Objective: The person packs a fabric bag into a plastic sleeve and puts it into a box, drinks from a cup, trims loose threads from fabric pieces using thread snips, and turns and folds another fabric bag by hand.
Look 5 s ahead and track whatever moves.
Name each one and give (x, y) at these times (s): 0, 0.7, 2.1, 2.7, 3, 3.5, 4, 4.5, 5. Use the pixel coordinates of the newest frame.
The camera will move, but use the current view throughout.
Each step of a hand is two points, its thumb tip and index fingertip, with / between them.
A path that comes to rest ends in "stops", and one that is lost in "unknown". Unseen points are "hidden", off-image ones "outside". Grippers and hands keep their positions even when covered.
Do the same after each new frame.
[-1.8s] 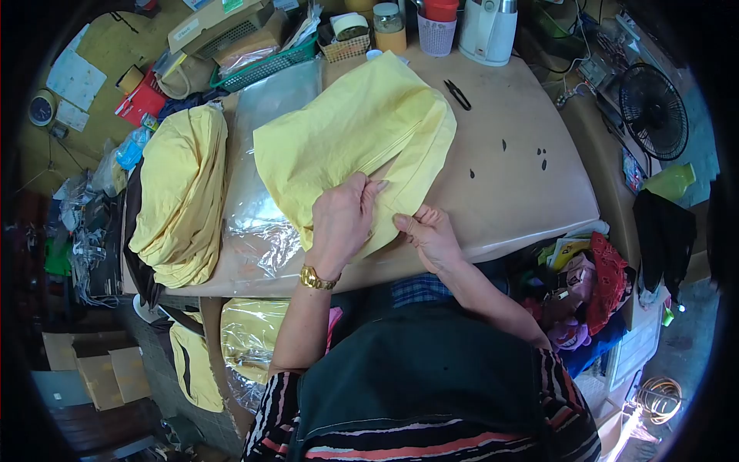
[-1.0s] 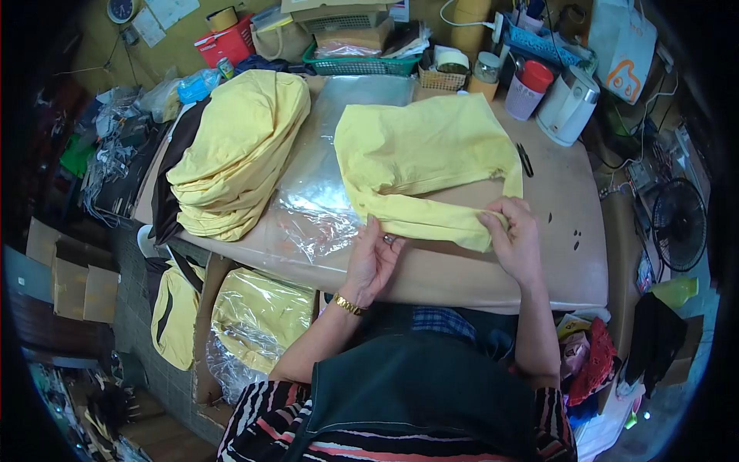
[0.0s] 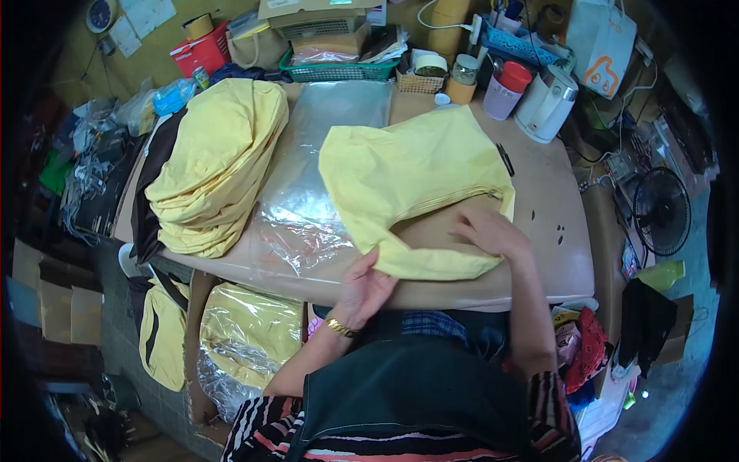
yellow fabric shoulder bag: (411, 171) (446, 232) (449, 214) (453, 220) (454, 225) (451, 225) (444, 224) (455, 220) (453, 220)
left hand: (372, 249)/(388, 237) (369, 183)/(364, 173) (363, 246)/(363, 227) (361, 238)/(358, 234) (377, 246)/(367, 241) (370, 234)/(358, 230) (370, 221)/(368, 223) (378, 225)/(371, 223) (408, 268)/(405, 273)
right hand: (455, 233)/(465, 229) (521, 158)/(517, 160) (523, 254)/(530, 247) (530, 220)/(527, 222) (528, 220)/(526, 223) (516, 234)/(526, 229) (530, 220)/(527, 221) (407, 216)/(415, 210) (412, 195)/(418, 204)

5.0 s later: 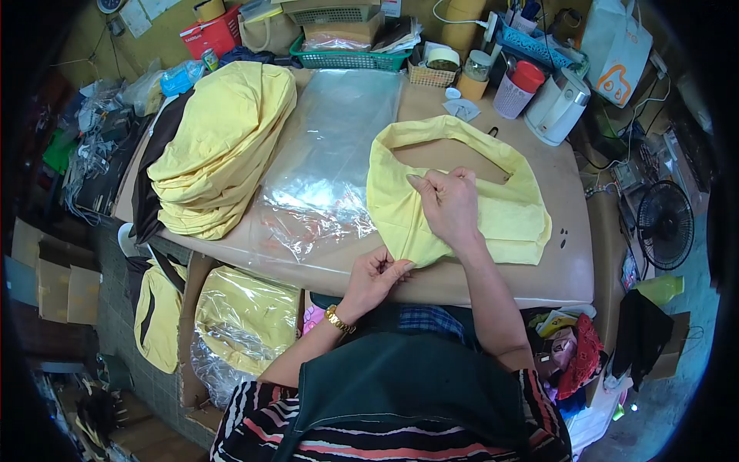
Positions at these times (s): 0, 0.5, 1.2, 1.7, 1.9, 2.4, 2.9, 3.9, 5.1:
yellow fabric shoulder bag: (457, 215) (450, 221) (449, 221) (446, 230) (451, 228) (451, 227) (459, 237) (462, 221) (460, 228)
left hand: (409, 260)/(406, 265) (387, 226)/(379, 224) (399, 240)/(395, 233) (388, 216)/(381, 230) (393, 267)/(374, 273) (388, 236)/(371, 225) (368, 200)/(368, 206) (529, 203)/(518, 201) (391, 184)/(385, 185)
right hand: (417, 186)/(423, 196) (415, 234)/(420, 230) (420, 231)/(424, 231) (414, 222)/(429, 236) (420, 214)/(436, 231) (428, 217)/(437, 221) (544, 224)/(538, 227) (515, 257)/(500, 269) (532, 221)/(533, 237)

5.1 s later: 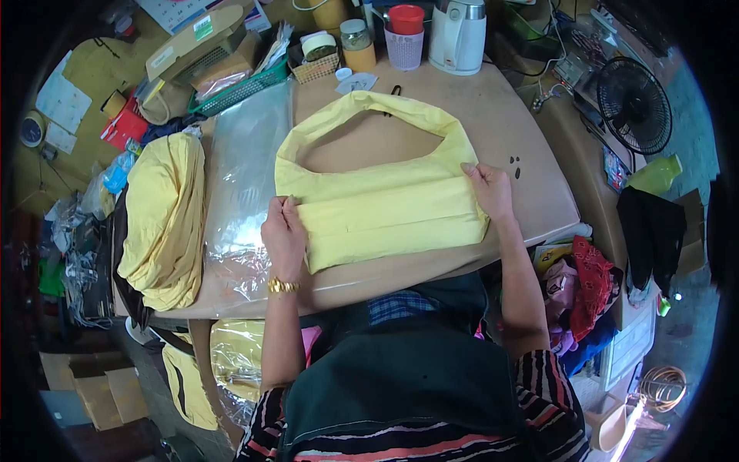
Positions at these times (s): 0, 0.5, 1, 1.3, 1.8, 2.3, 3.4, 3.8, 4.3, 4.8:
yellow fabric shoulder bag: (383, 208) (374, 202) (366, 208) (368, 205) (369, 204) (377, 202) (374, 215) stops
left hand: (291, 200)/(289, 202) (307, 256)/(285, 243) (282, 240)/(252, 218) (303, 224)/(299, 208) (298, 253)/(294, 250) (295, 260)/(298, 233) (364, 238)/(336, 204) unknown
right hand: (463, 167)/(475, 182) (468, 160)/(474, 175) (468, 164)/(471, 170) (471, 194)/(477, 178) (483, 204)/(487, 197) (497, 205)/(491, 198) (399, 220)/(416, 171) (412, 207)/(429, 164) (425, 235)/(442, 197) (497, 220)/(507, 213)

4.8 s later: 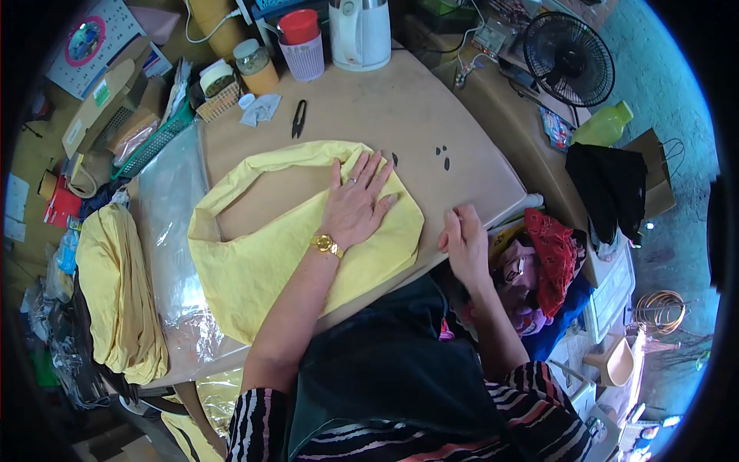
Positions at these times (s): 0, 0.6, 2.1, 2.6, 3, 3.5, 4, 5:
yellow fabric shoulder bag: (309, 249) (309, 249) (309, 249) (309, 249) (309, 249) (304, 253) (297, 241) (269, 261)
left hand: (392, 198)/(389, 165) (381, 202)/(394, 181) unknown
right hand: (431, 226)/(441, 214) (364, 244)/(378, 202) (363, 263)/(345, 222) unknown

